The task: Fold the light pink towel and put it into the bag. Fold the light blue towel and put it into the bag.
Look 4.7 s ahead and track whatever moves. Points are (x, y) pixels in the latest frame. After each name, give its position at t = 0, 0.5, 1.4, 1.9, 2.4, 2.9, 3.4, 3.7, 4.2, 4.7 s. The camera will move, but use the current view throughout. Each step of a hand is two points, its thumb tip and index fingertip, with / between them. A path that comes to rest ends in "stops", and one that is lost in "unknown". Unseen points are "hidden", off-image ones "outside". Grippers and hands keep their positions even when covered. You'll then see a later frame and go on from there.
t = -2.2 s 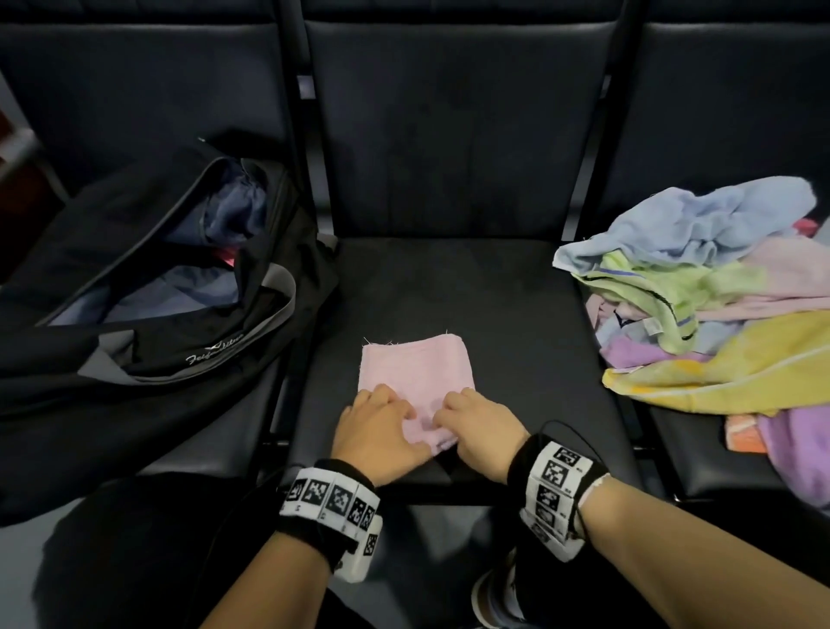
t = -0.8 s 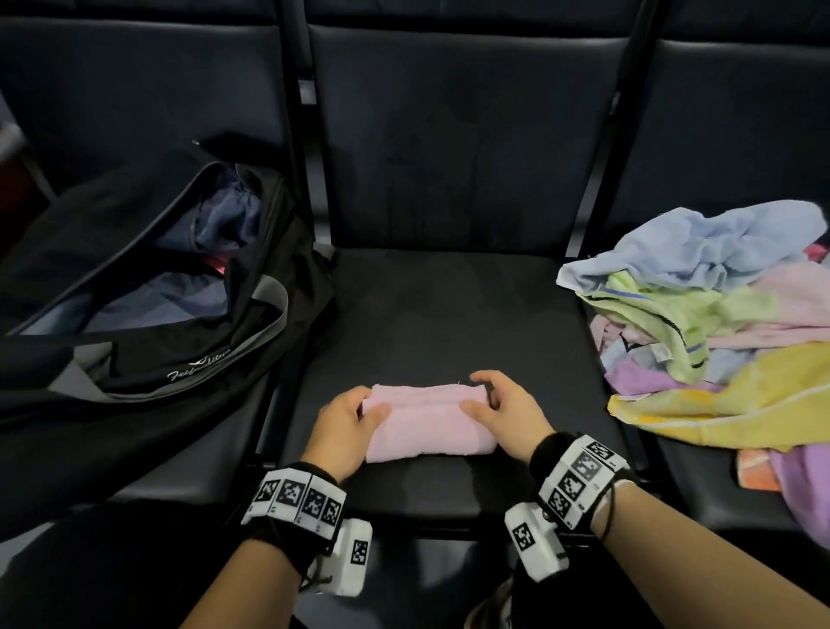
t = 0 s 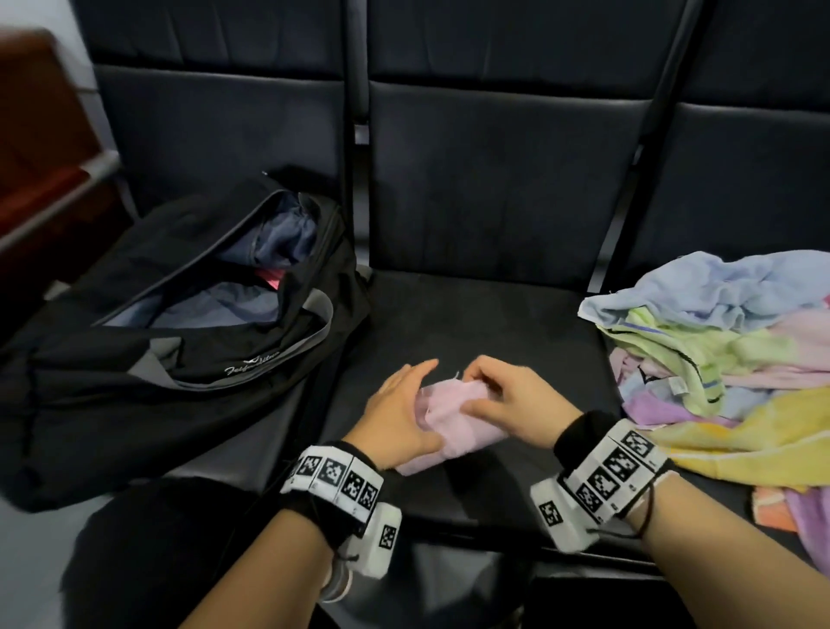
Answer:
light pink towel: (451, 421) (354, 335) (246, 295) stops
light blue towel: (713, 291) (713, 291) (713, 291) (713, 291) (713, 291) (713, 291) (761, 271) (779, 287) (607, 368) (492, 385)
left hand: (440, 437)/(437, 364) (353, 328)/(351, 317) (241, 309)/(243, 306) (241, 288)/(233, 287) (515, 304)/(530, 294) (649, 341)/(662, 332) (666, 329)/(674, 286) (684, 344)/(691, 336) (548, 368)/(560, 365) (388, 370)/(407, 372)
right hand: (464, 409)/(469, 389) (362, 286)/(358, 245) (270, 314)/(260, 298) (266, 291)/(251, 275) (607, 335)/(595, 307) (730, 342)/(710, 318) (709, 312)/(696, 313) (721, 332)/(710, 328) (723, 346)/(711, 337) (598, 358)/(580, 347)

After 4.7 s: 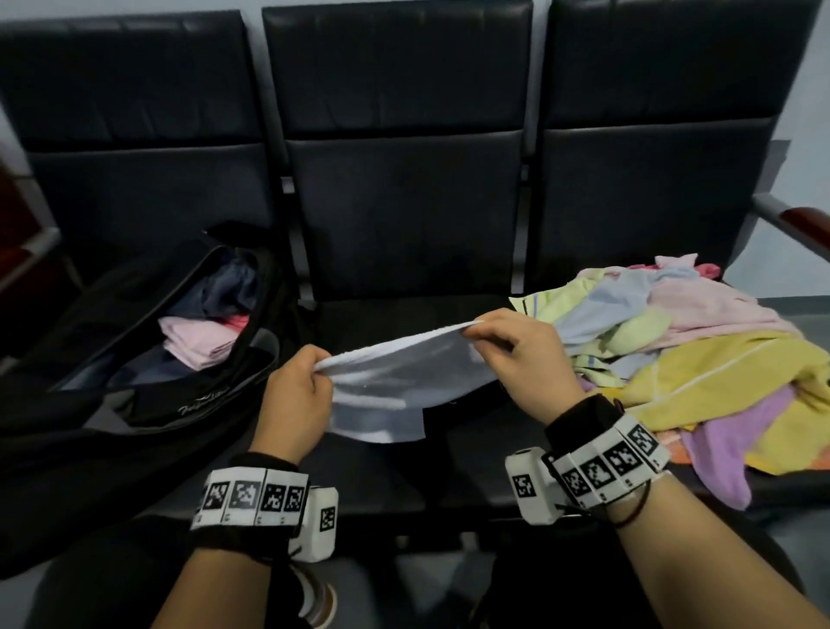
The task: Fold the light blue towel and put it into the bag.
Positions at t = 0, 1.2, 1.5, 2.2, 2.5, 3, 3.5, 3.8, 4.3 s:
light blue towel: (405, 377) (395, 387) (399, 413) (456, 388) (412, 403) (407, 382) (416, 400) (408, 425) (413, 434)
left hand: (317, 380)/(332, 379) (211, 363)/(229, 353) (308, 390)/(320, 384) (405, 397)/(407, 400) (336, 353)/(339, 357) (280, 278)/(284, 281) (392, 355)/(394, 330) (396, 361)/(399, 343) (395, 372)/(405, 357)
right hand: (481, 340)/(465, 333) (499, 402)/(495, 401) (441, 369)/(443, 384) (427, 419)/(426, 419) (494, 420)/(496, 425) (524, 375)/(514, 365) (446, 370)/(434, 370) (414, 368)/(405, 373) (400, 371)/(412, 376)

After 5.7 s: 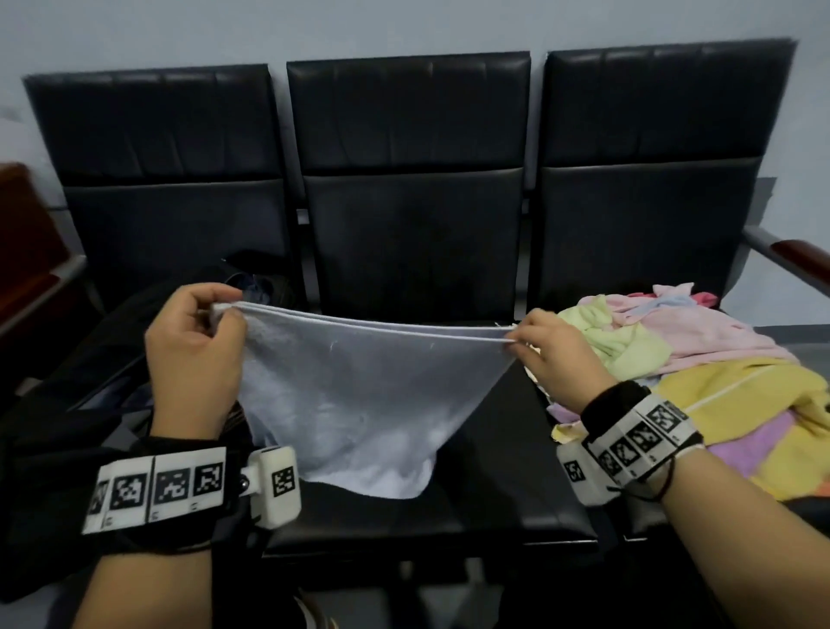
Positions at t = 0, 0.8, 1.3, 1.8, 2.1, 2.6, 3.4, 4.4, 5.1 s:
light blue towel: (366, 396) (392, 378) (412, 313) (418, 429) (420, 469) (422, 446) (444, 462) (390, 461) (387, 449)
left hand: (230, 315)/(240, 293) (207, 297)/(218, 272) (244, 236)/(255, 226) (284, 423)/(296, 424) (292, 461)/(306, 456) (311, 403)/(320, 397) (346, 490)/(351, 472) (356, 475)/(370, 444) (377, 494)/(389, 480)
right hand: (509, 347)/(502, 349) (548, 289)/(545, 283) (562, 211)/(557, 203) (550, 401)/(553, 405) (539, 421)/(541, 423) (519, 378)/(516, 379) (534, 446)/(534, 443) (410, 478)/(399, 455) (424, 497)/(395, 484)

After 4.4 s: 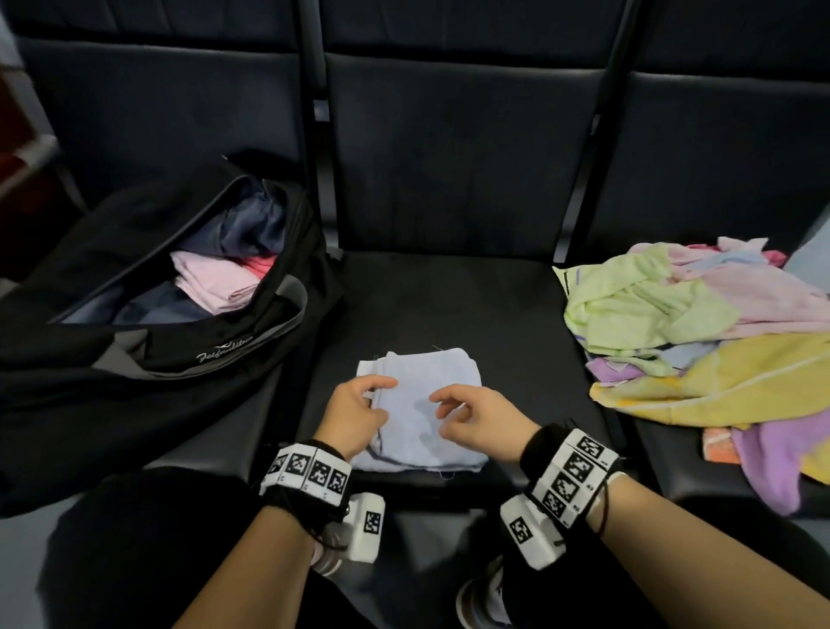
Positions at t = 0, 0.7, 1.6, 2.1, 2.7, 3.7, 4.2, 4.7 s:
light blue towel: (418, 409) (409, 393) (408, 394) (433, 414) (425, 420) (378, 364) (248, 315) (202, 332)
left hand: (379, 418)/(396, 387) (401, 441)/(413, 426) (374, 438)/(382, 426) (388, 407)/(378, 411) (377, 406)/(363, 420) (369, 342)/(369, 310) (189, 275)/(198, 280) (140, 305)/(131, 293)
right hand: (441, 430)/(429, 404) (450, 446)/(419, 430) (465, 420)/(455, 416) (483, 394)/(485, 392) (464, 396)/(466, 391) (377, 310)/(376, 258) (224, 299)/(222, 265) (186, 300)/(183, 288)

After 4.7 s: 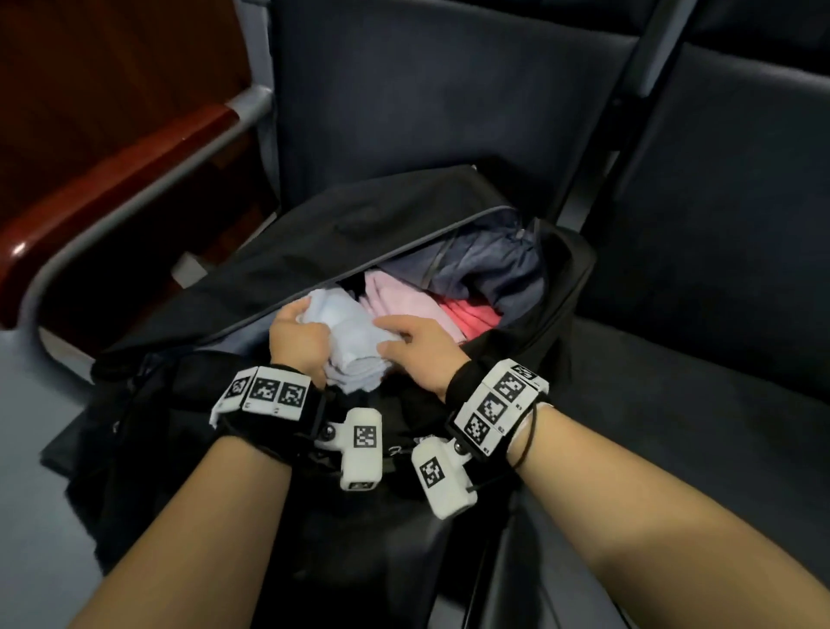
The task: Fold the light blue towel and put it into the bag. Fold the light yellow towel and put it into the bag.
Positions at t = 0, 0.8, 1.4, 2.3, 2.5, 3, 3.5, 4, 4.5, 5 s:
light blue towel: (348, 340) (333, 307) hidden hidden (330, 319) stops
light yellow-green striped towel: outside outside outside outside outside outside (752, 534) (730, 625) (712, 580) (691, 516)
left hand: (320, 329)/(311, 307) (411, 384)/(414, 356) outside outside outside outside outside outside outside outside
right hand: (381, 350)/(376, 327) (465, 484)/(436, 437) outside outside outside unknown

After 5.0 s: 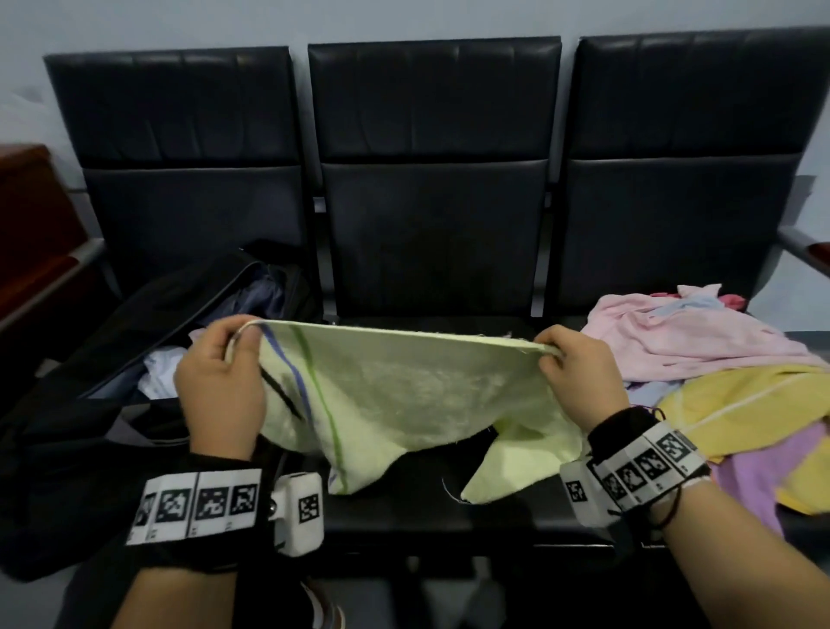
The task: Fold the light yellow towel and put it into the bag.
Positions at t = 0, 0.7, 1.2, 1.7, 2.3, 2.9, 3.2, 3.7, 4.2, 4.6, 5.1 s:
light yellow-green striped towel: (409, 392) (473, 444) (428, 420) (438, 380) (441, 427) (439, 443) (441, 447) (418, 430) (406, 407) (414, 374) (419, 373)
left hand: (249, 329)/(260, 325) (462, 394)/(460, 394) (360, 345)/(364, 346) (338, 291)/(340, 289) (429, 365)/(430, 358) (442, 382)/(454, 366) (451, 391)/(455, 368) (397, 356)/(406, 343) (332, 316)/(339, 301) (275, 289)/(280, 273) (250, 282)/(257, 259)
right hand: (548, 358)/(536, 349) (454, 389)/(455, 394) (482, 415)/(488, 423) (533, 354)/(531, 339) (471, 395)/(473, 393) (446, 378)/(455, 384) (447, 379)/(457, 386) (476, 444)/(482, 446) (509, 417)/(507, 413) (545, 314)/(550, 313) (576, 285)/(580, 262)

